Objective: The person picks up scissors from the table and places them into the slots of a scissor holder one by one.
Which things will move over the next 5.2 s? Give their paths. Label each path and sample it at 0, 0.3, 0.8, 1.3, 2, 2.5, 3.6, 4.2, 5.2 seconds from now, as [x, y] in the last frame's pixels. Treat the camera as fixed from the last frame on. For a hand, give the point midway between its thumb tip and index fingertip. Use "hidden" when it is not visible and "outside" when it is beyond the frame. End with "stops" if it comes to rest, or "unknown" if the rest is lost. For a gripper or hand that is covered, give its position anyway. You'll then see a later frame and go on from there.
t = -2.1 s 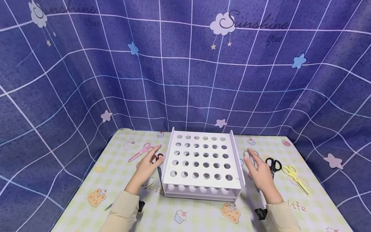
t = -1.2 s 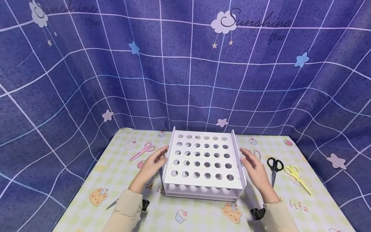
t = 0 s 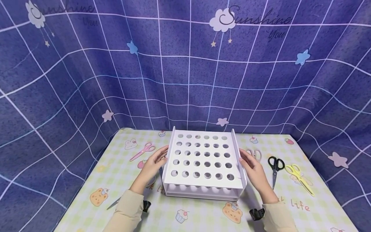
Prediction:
right hand: [236, 153] [236, 153] [240, 153] [247, 155] [258, 158] [269, 160] [291, 160] [293, 159] [294, 161]

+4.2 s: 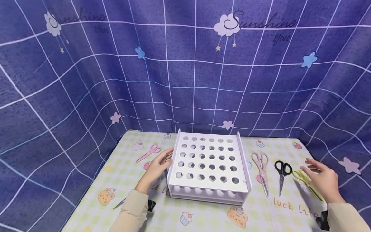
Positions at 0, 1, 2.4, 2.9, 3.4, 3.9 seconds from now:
right hand: [300, 163] [301, 165] [300, 169] [301, 168] [304, 172] [304, 172]

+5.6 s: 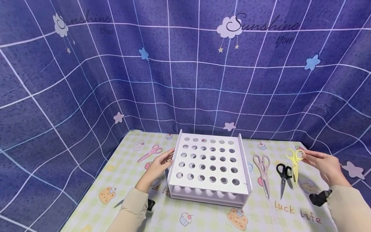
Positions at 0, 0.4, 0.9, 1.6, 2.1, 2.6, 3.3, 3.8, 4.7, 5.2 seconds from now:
yellow scissors: [295, 163] [289, 156] [279, 147] [268, 135] [260, 127] [253, 122] [241, 122] [235, 122] [227, 126] [224, 129]
right hand: [298, 153] [294, 146] [286, 139] [275, 127] [267, 120] [260, 116] [248, 117] [241, 117] [233, 120] [230, 123]

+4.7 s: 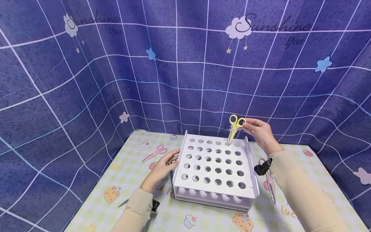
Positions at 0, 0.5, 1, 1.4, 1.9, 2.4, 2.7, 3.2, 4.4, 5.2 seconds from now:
yellow scissors: [234, 128] [231, 131] [231, 132] [227, 134] [228, 137] [228, 139] [227, 140] [227, 141] stops
right hand: [240, 122] [236, 125] [234, 127] [230, 128] [230, 131] [229, 135] [229, 137] [229, 139] stops

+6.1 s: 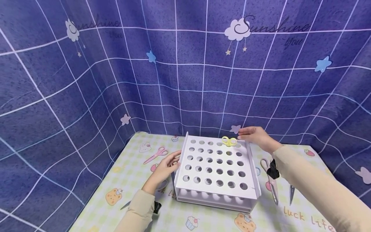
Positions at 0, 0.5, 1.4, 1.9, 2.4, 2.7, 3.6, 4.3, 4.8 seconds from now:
right hand: [234, 134] [244, 133] [261, 134] [269, 136] [276, 138] [278, 141] [292, 153] unknown

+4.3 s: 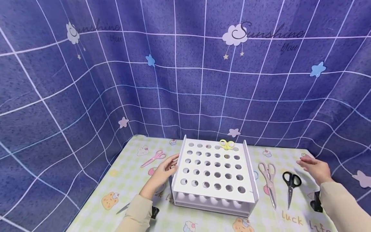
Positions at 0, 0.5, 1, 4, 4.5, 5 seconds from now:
black-handled scissors: [290, 188] [290, 188] [290, 188] hidden hidden [291, 170]

